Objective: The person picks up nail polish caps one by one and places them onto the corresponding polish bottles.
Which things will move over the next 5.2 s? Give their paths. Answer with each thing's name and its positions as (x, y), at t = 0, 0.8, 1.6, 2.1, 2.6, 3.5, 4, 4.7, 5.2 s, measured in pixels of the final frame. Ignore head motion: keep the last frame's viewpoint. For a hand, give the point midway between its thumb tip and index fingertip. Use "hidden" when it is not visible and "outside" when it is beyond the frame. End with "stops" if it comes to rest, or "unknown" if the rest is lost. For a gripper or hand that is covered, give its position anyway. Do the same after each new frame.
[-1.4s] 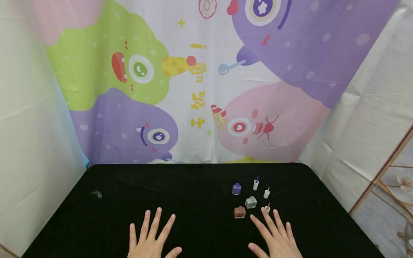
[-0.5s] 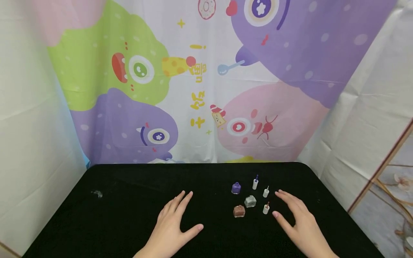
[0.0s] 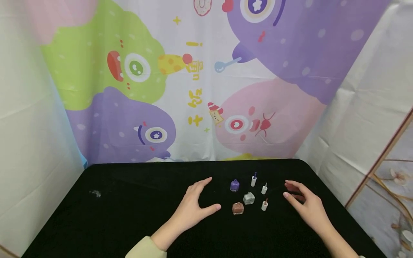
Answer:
brown nail polish bottle: (238, 209) (238, 209) (239, 207) (239, 207) (238, 207) (236, 199) (234, 193) (226, 184) (215, 183)
white cap with brown brush: (265, 206) (265, 206) (265, 206) (264, 205) (264, 205) (267, 198) (268, 191) (268, 175) (264, 169)
left hand: (214, 188) (232, 196) (234, 204) (233, 204) (233, 203) (231, 196) (230, 189) (223, 180) (212, 180)
right hand: (278, 184) (266, 195) (260, 201) (259, 202) (259, 202) (262, 195) (262, 189) (262, 174) (257, 168)

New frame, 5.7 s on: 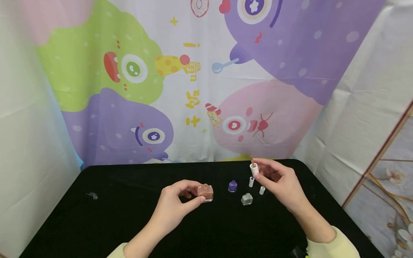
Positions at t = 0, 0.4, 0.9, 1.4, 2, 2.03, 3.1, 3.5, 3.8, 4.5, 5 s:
brown nail polish bottle: (205, 193) (203, 197) (205, 202) (207, 207) (209, 210) (209, 210) (210, 213) (210, 214) stops
white cap with brown brush: (254, 169) (248, 172) (240, 177) (236, 179) (234, 185) (233, 186) (227, 193) (226, 194) (226, 196) (222, 201) (218, 202)
left hand: (202, 189) (200, 194) (201, 198) (204, 202) (207, 206) (207, 207) (208, 210) stops
right hand: (250, 166) (246, 170) (238, 176) (233, 177) (230, 183) (229, 183) (224, 191) (223, 193) (222, 193) (218, 199) (213, 199)

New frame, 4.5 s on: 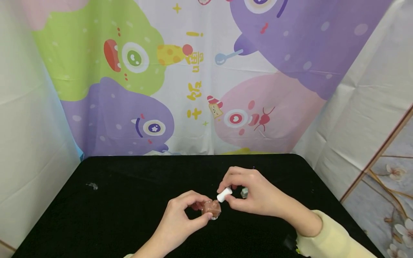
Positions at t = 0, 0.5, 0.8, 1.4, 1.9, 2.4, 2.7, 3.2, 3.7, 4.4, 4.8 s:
left hand: (210, 206) (210, 205) (210, 203) (212, 201) (215, 200) stops
right hand: (220, 192) (215, 192) (214, 191) stops

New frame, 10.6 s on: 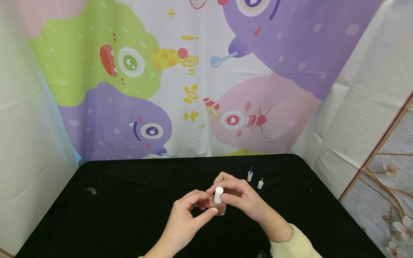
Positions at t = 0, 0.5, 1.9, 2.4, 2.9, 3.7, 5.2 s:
brown nail polish bottle: (218, 207) (217, 207) (217, 207) (217, 207) (215, 205) (214, 202) (177, 175)
white cap with brown brush: (219, 195) (217, 194) (216, 194) (217, 195) (215, 193) (213, 191) (175, 169)
left hand: (214, 200) (213, 199) (213, 199) (213, 199) (211, 198) (210, 196) (175, 172)
right hand: (212, 192) (212, 192) (211, 188) (213, 192) (211, 191) (209, 190) (247, 162)

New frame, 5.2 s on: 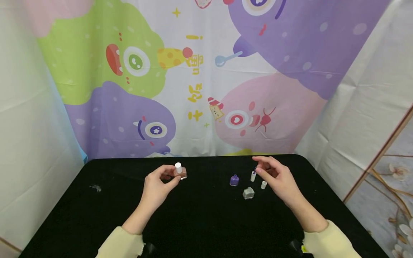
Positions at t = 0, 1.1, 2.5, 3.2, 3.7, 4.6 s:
brown nail polish bottle: (181, 173) (162, 171) (163, 179) stops
white cap with brown brush: (179, 168) (161, 166) (161, 173) stops
left hand: (179, 171) (160, 168) (160, 175) (179, 163) (221, 176) (241, 186)
right hand: (251, 162) (273, 168) (260, 182) stops

